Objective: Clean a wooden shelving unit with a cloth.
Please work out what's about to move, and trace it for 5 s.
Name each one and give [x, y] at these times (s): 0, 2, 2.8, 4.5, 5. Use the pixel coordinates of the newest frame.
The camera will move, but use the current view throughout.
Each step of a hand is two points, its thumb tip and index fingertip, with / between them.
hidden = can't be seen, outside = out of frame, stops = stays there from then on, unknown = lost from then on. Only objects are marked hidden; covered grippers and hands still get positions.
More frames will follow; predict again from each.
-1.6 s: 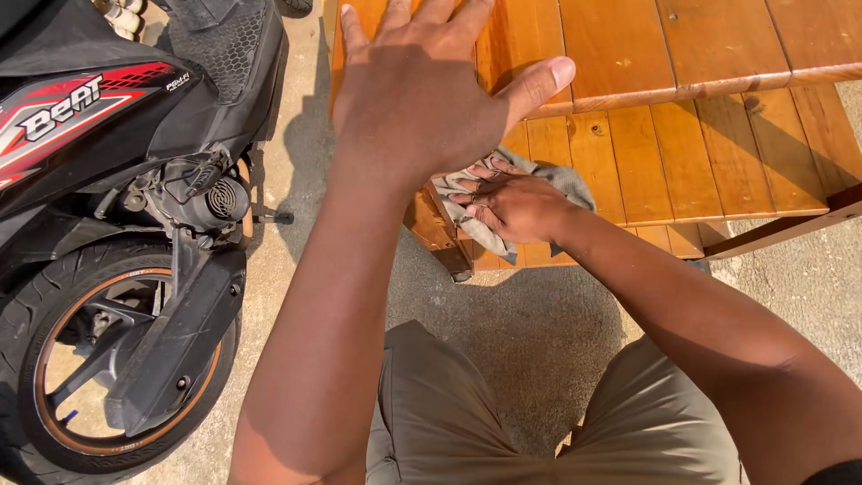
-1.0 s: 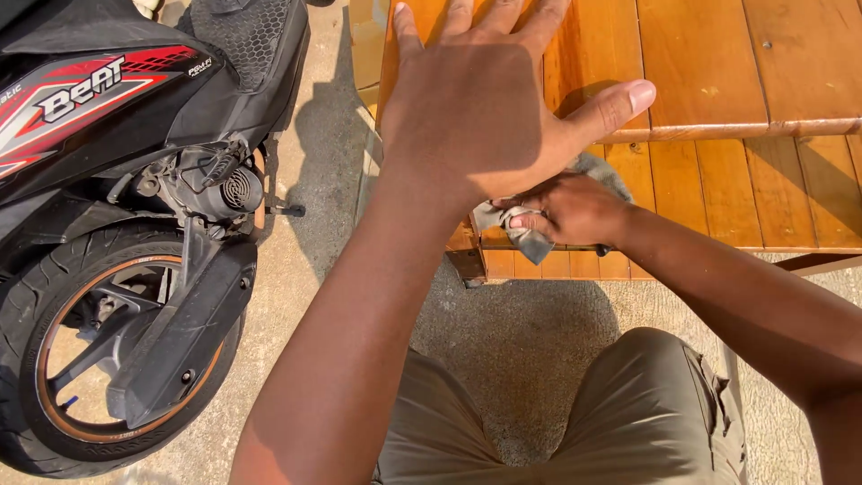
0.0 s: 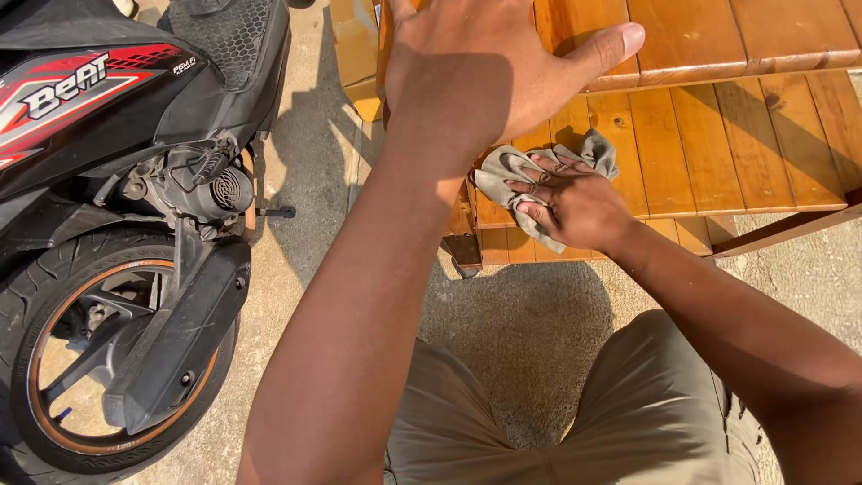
grey cleaning cloth: [539, 185] [762, 183] [552, 192] [550, 133] [506, 127]
wooden shelving unit: [626, 88] [635, 48] stops
left hand: [629, 51]/outside outside unknown
right hand: [523, 216]/[513, 190] [761, 185]/[759, 152] [514, 196]/[508, 189] [542, 113]/[552, 113] [504, 125]/[507, 113]

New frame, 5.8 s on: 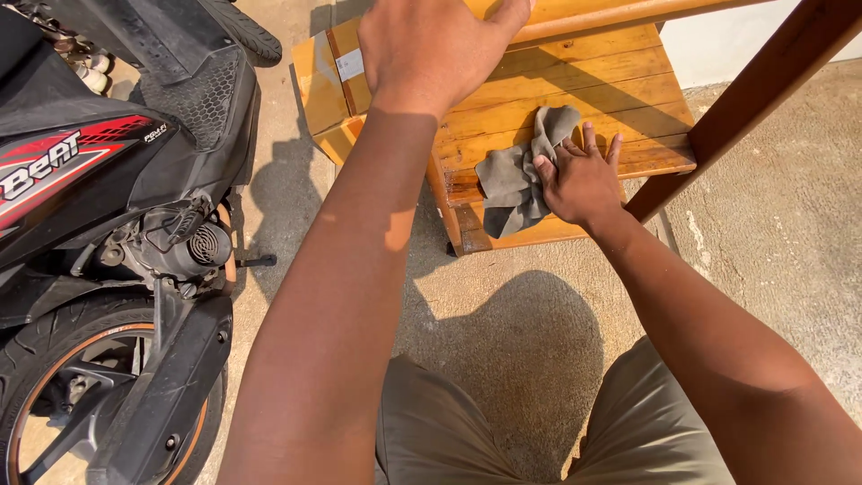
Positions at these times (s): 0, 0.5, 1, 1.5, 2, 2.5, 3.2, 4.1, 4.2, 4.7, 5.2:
grey cleaning cloth: [528, 168] [660, 222] [805, 296] [781, 249] [531, 192] [588, 201] [581, 193] [664, 179] [642, 166] [615, 171] [502, 164]
wooden shelving unit: [566, 88] [583, 82] [566, 87] [578, 89] [573, 92] [565, 79] stops
left hand: outside [759, 141]/[619, 102] [582, 54]/outside [731, 84]/outside [553, 101]/outside [549, 98]/[482, 4] [555, 93]/outside [555, 97]/outside [555, 97]/outside [551, 111]/outside [547, 78]/outside
right hand: [539, 160]/[554, 152] [660, 148]/[677, 102] outside/[822, 245] outside/[812, 204] [498, 237]/[497, 211] [556, 232]/[551, 185] [512, 204]/[517, 169] [632, 159]/[633, 153] [590, 127]/[610, 105] [574, 197]/[575, 150] [442, 192]/[434, 153]

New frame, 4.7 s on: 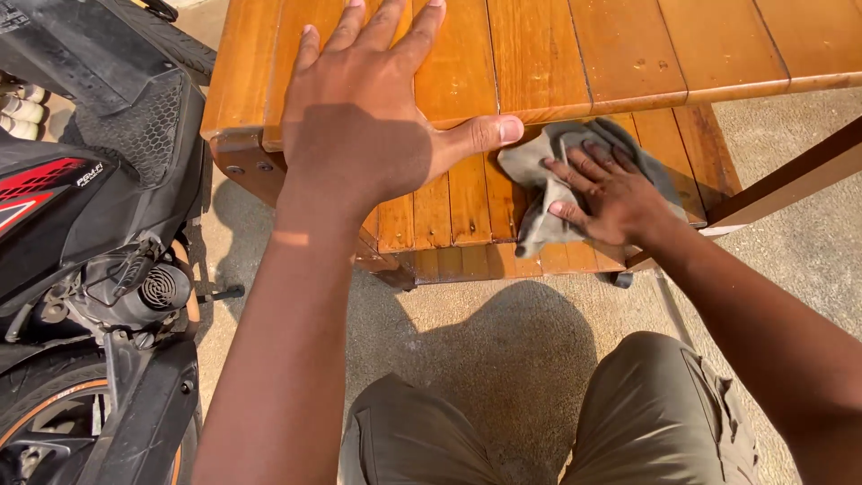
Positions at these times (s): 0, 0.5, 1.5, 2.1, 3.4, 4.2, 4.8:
grey cleaning cloth: [582, 182] [467, 181] [530, 327] [530, 372] [498, 304] hidden outside
wooden shelving unit: [532, 101] [532, 101] [532, 101] [532, 101] [532, 101] [532, 101] [524, 37]
left hand: [506, 144]/[427, 8] [499, 108]/outside [499, 310]/[497, 310] [475, 339]/[502, 317] [541, 315]/[528, 270] unknown
right hand: [543, 212]/[540, 162] [407, 215]/[395, 173] [566, 322]/[542, 315] [562, 278]/[576, 265] outside outside outside

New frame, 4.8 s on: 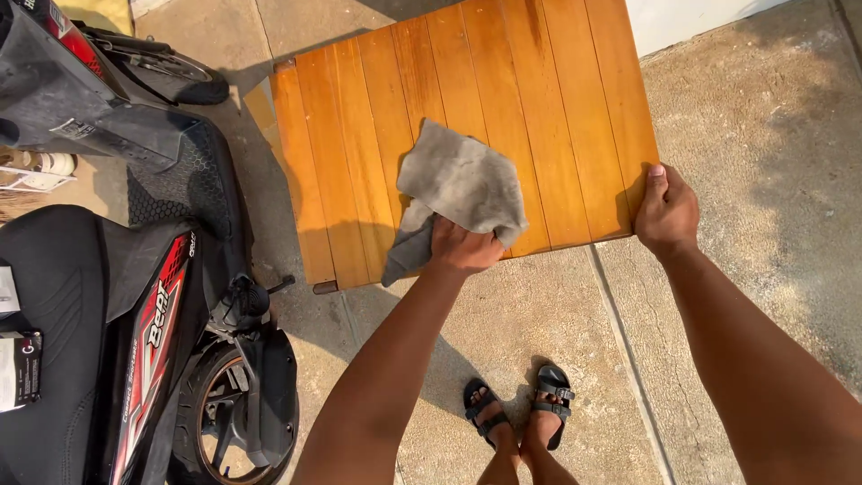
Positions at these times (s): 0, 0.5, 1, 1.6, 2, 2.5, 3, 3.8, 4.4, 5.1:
grey cleaning cloth: [455, 191] [538, 436] [440, 408] outside outside outside outside outside outside outside
left hand: [513, 227]/[500, 206] [508, 407]/[526, 408] [419, 401]/[437, 371] outside outside outside/[309, 474] [399, 481]/[405, 482] outside outside outside
right hand: [655, 167]/[644, 171] [651, 169]/[641, 171] [663, 294]/[647, 302] outside outside/[391, 473] outside outside outside outside outside

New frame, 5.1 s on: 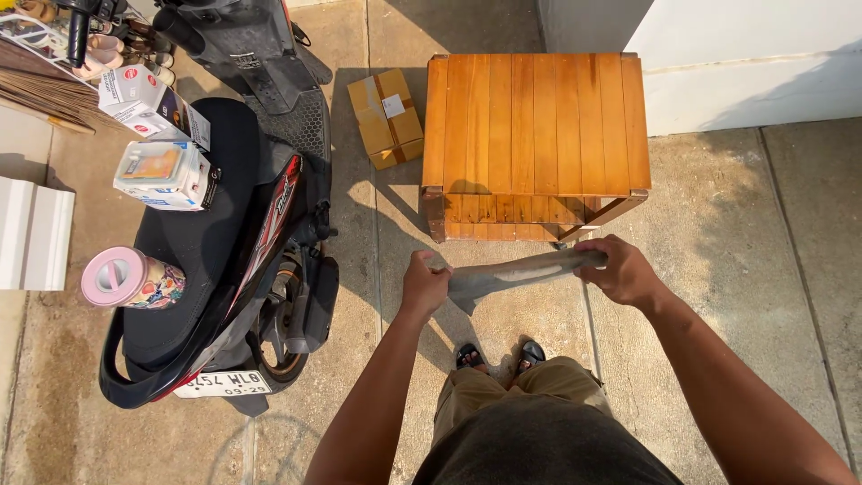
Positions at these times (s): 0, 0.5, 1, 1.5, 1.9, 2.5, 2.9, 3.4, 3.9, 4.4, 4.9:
grey cleaning cloth: [519, 272] [523, 269] [589, 218] [610, 190] [613, 184] [661, 53] [597, 125] [557, 74] [431, 74] [479, 136] [499, 79]
left hand: [455, 269]/[441, 259] [463, 272]/[458, 271] [531, 195]/[525, 203] [615, 194]/[606, 180] [629, 190]/[607, 169] [497, 156]/[471, 144] [457, 150]/[425, 140] [455, 150]/[422, 142] [446, 148]/[412, 144] stops
right hand: [578, 268]/[578, 252] [581, 266]/[585, 256] [649, 205]/[632, 214] [636, 187]/[612, 198] [615, 186]/[602, 192] [645, 84]/[643, 86] [576, 138]/[589, 111] [540, 74]/[558, 56] [415, 91]/[408, 73] [476, 159]/[462, 144] [482, 90]/[482, 69]

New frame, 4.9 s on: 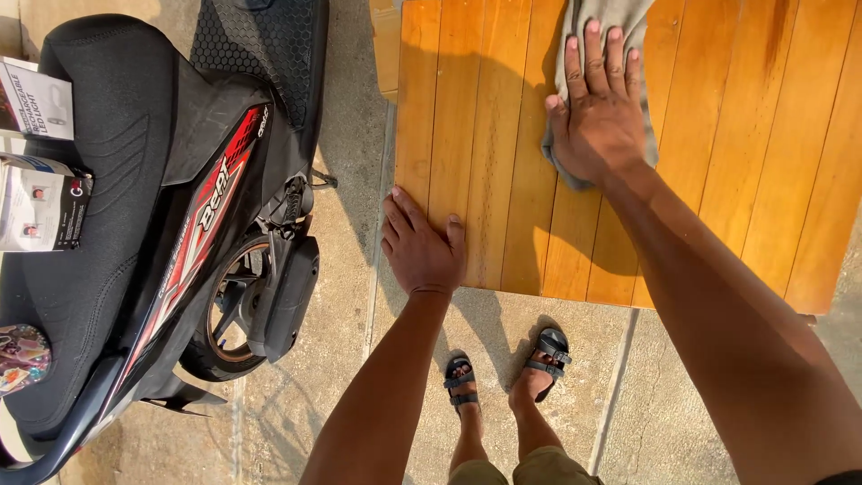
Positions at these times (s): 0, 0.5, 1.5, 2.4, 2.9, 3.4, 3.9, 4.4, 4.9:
grey cleaning cloth: [599, 88] [632, 122] [493, 246] [522, 367] [799, 330] [853, 344] outside outside outside
left hand: [453, 218]/[394, 189] [460, 221]/[404, 190] [406, 222]/[404, 186] [414, 227]/[412, 188] [558, 229]/[520, 177] [564, 229]/[532, 179] [568, 233]/[534, 179] [577, 225]/[535, 174] [572, 225]/[530, 172]
right hand: [554, 106]/[571, 48] [591, 158]/[607, 107] [460, 295]/[472, 257] [558, 362]/[542, 352] [760, 330]/[826, 324] outside outside outside outside

